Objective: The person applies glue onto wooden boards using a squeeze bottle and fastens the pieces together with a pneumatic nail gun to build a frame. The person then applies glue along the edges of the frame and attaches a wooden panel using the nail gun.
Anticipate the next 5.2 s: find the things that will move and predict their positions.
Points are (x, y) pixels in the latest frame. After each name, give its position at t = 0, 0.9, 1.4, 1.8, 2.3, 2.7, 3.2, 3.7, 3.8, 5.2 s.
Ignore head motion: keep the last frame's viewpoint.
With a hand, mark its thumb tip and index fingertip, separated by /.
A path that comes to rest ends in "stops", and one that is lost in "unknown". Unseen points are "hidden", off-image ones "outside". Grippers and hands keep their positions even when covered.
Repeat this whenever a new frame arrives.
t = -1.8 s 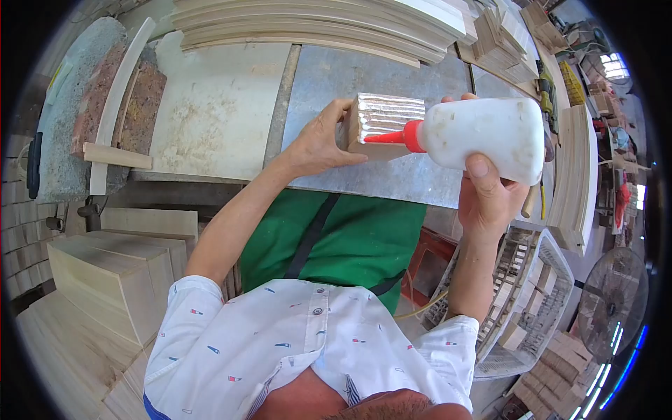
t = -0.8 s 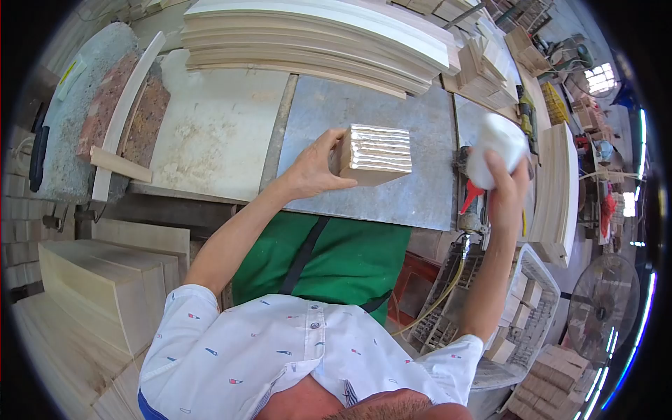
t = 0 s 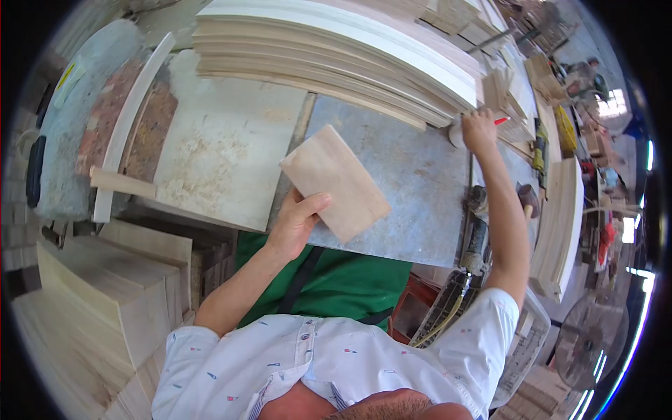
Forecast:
white glue bottle with red nozzle: (461, 132) (477, 134) stops
stack of small wooden boards: (336, 183) (345, 119) stops
long pale wooden plank: (352, 26) (352, 26) (352, 26) (352, 26) (352, 26) (378, 46) (388, 32) (297, 99) (290, 105) (285, 111)
small rectangular wooden board: hidden (346, 112) (344, 112) (344, 112) (344, 112) (339, 109) (348, 106) (433, 231) (431, 237) (432, 237)
left hand: (328, 197)/(326, 174) (358, 174)/(345, 157) (294, 178)/(302, 156) (297, 187)/(305, 170) (333, 87)/(353, 64) (392, 67)/(406, 42) (399, 54)/(418, 33) (372, 180)/(427, 148) (359, 198)/(415, 169) (364, 193)/(403, 160)
right hand: (468, 124)/(467, 123) (385, 127)/(377, 128) (382, 124)/(387, 110) outside/(187, 419) (304, 341)/(295, 326) (340, 137)/(351, 108) (364, 138)/(376, 90) (415, 263)/(441, 211) (414, 267)/(442, 216) (417, 268)/(442, 220)

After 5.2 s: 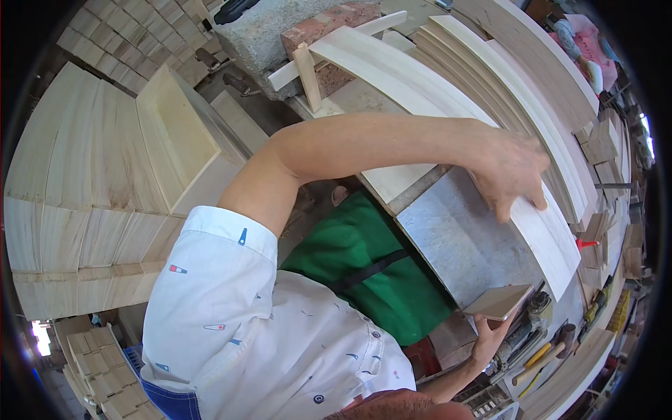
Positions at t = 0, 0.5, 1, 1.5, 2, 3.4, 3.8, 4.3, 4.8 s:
long pale wooden plank: (478, 128) (483, 187) (489, 207) (490, 206) (496, 210) (495, 202) (486, 195) (470, 177) (469, 176)
pneumatic nail gun: (527, 321) (527, 321) (527, 321) (527, 321) (527, 321) (527, 321) (533, 324) (556, 352) (558, 345)
left hand: (502, 214)/(535, 211) (485, 212)/(530, 211) (476, 232)/(526, 215) (476, 229)/(525, 219) (485, 254)/(534, 221) (518, 300)/(535, 297) stops
right hand: (477, 314)/(513, 294) (489, 315)/(520, 291) (497, 305)/(531, 272) (500, 302)/(534, 269) (499, 300)/(534, 270) (497, 298)/(530, 269) (531, 327)/(551, 329) (553, 358)/(550, 359) (550, 365)/(551, 361)

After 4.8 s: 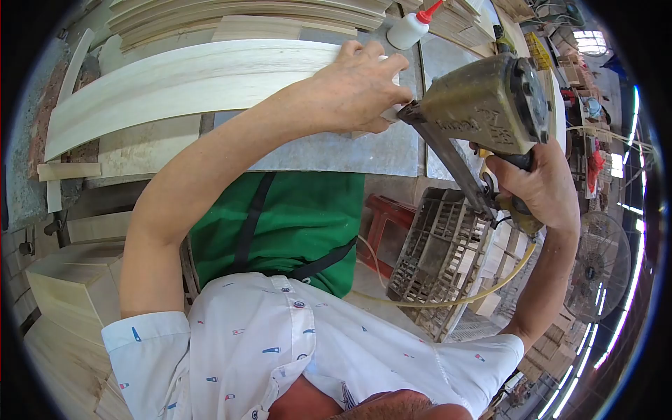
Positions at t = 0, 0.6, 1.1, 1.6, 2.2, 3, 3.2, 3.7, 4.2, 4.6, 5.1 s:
long pale wooden plank: (215, 78) (218, 78) (231, 66) (299, 75) (312, 72) (240, 82) (236, 83) (235, 81) (230, 83) (231, 83) (210, 69)
small rectangular wooden board: (360, 132) (368, 129) (376, 126) (412, 102) (422, 99) (371, 122) (367, 123) (365, 123) (368, 124) (367, 123) (366, 114)
pneumatic nail gun: (488, 124) (487, 119) (496, 133) (448, 135) (440, 133) (491, 55) (477, 48) (473, 48) (484, 67) (478, 68) (477, 103)
left hand: (379, 119)/(402, 99) (383, 117)/(401, 98) (391, 114)/(410, 86) (394, 65)/(393, 59) (398, 66)/(394, 57) (386, 64)/(378, 58) (381, 63)/(369, 57) (381, 64)/(369, 57) (380, 65)/(368, 58) (381, 65)/(369, 58) (306, 109)/(306, 87)
right hand: (493, 161)/(492, 152) (491, 156)/(493, 152) (495, 164)/(498, 176) (456, 156)/(453, 152) (446, 152)/(446, 148) (505, 82)/(514, 95) (493, 74)/(498, 81) (489, 73)/(492, 76) (502, 105)/(499, 92) (497, 101)/(492, 89) (473, 117)/(478, 118)

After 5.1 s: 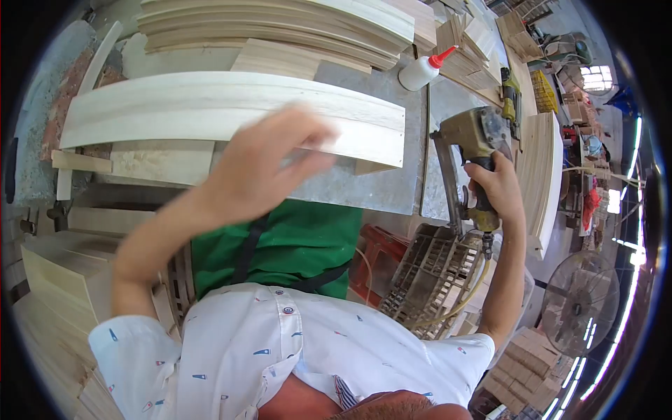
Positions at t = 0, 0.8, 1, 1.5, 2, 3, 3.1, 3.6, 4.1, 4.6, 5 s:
long pale wooden plank: (239, 106) (214, 100) (190, 108) (181, 38) (221, 10) (308, 110) (311, 110) (311, 107) (311, 108) (332, 118) (329, 115)
small rectangular wooden board: (372, 167) (360, 171) (357, 172) (103, 193) (102, 178) hidden hidden hidden hidden hidden hidden
small rectangular wooden board: hidden hidden hidden (267, 60) (270, 59) (383, 179) (384, 178) (384, 175) (384, 175) (382, 176) (389, 178)
pneumatic nail gun: (475, 152) (441, 165) (428, 160) stops
left hand: (321, 157)/(323, 136) (154, 115)/(160, 89) (61, 59)/(81, 26) outside outside (254, 66)/(219, 73) (259, 67)/(223, 75) (259, 65)/(227, 77) (263, 68)/(228, 80) (383, 176)/(426, 148) (395, 170)/(414, 159)
right hand: (469, 166)/(474, 166) (409, 175)/(425, 153) (389, 121)/(406, 98) (277, 81)/(282, 43) (281, 75)/(286, 37) (385, 185)/(400, 132) (386, 185)/(400, 131) (385, 181)/(403, 132) (385, 181)/(403, 131) (382, 182)/(398, 133) (383, 181)/(397, 134)

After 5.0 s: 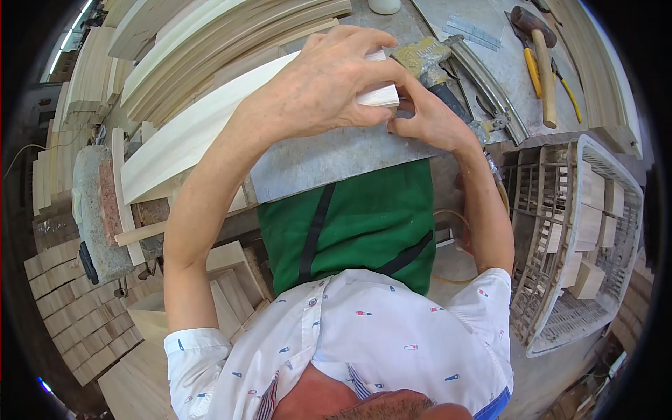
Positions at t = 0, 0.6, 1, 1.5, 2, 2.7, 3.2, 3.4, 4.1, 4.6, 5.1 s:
long pale wooden plank: (236, 105) (235, 107) (226, 113) (214, 126) (220, 119) (214, 124) (214, 125) (214, 124) (218, 109) (269, 104) (267, 95)
small rectangular wooden board: hidden hidden (150, 199) (131, 220) (138, 213) (131, 212) (131, 209) (132, 208) hidden hidden hidden
small rectangular wooden board: (390, 118) (389, 119) (376, 123) (372, 130) (375, 128) (370, 129) (370, 128) (369, 128) (378, 115) (396, 76) (399, 73)
pneumatic nail gun: (443, 73) (443, 73) (443, 69) (446, 65) (448, 69) (524, 40) (470, 43) (463, 41) (501, 57) (473, 87) (472, 92)
left hand: (377, 105)/(391, 79) (373, 102)/(391, 76) (374, 107)/(388, 81) (382, 108)/(387, 81) (381, 103)/(383, 80) (376, 106)/(384, 79) (375, 103)/(392, 73) (375, 104)/(392, 74) (368, 53)/(383, 17) (366, 44)/(364, 40) (375, 43)/(378, 38)
right hand: (393, 123)/(381, 63) (392, 125)/(381, 63) (429, 94)/(444, 56) (423, 95)/(446, 49) (425, 98)/(446, 52) (533, 72)/(550, 70) (491, 95)/(523, 86) (484, 92)/(522, 82) (519, 100)/(531, 98) (489, 106)/(494, 102) (484, 112)/(490, 105)

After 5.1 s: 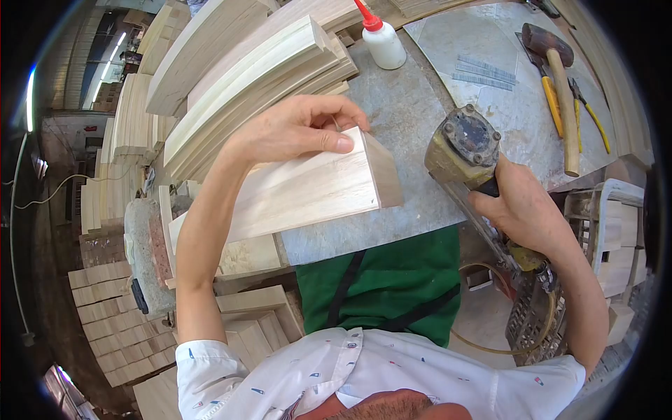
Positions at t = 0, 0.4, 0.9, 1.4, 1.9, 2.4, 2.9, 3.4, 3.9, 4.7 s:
long pale wooden plank: (275, 195) (274, 194) (267, 206) (258, 208) (258, 207) (255, 209) (256, 208) (209, 234) (199, 243) (220, 273)
small rectangular wooden board: hidden hidden hidden hidden hidden hidden hidden (165, 277) (156, 300) (118, 292)
small rectangular wooden board: (383, 172) (381, 174) (370, 194) (359, 213) (358, 214) (356, 214) (359, 214) (287, 253) (278, 265) (330, 220)
pneumatic nail gun: (471, 168) (470, 167) (476, 158) (361, 58) (360, 67) (364, 70) (369, 101) (468, 85) (477, 163) (424, 163)
left hand: (356, 145)/(363, 131) (354, 151)/(360, 134) (349, 152)/(361, 132) (341, 152)/(339, 131) (342, 151)/(340, 130) (343, 149)/(340, 131) (343, 151)/(339, 134) (265, 220)/(256, 197) (216, 244)/(226, 228) (232, 290)/(231, 279)
right hand: (481, 193)/(493, 179) (480, 197)/(494, 181) (483, 190)/(502, 177) (385, 91)/(411, 78) (385, 98)/(406, 78) (389, 105)/(420, 84) (401, 157)/(416, 118) (477, 112)/(494, 98) (447, 167)/(444, 133) (439, 193)/(415, 194)

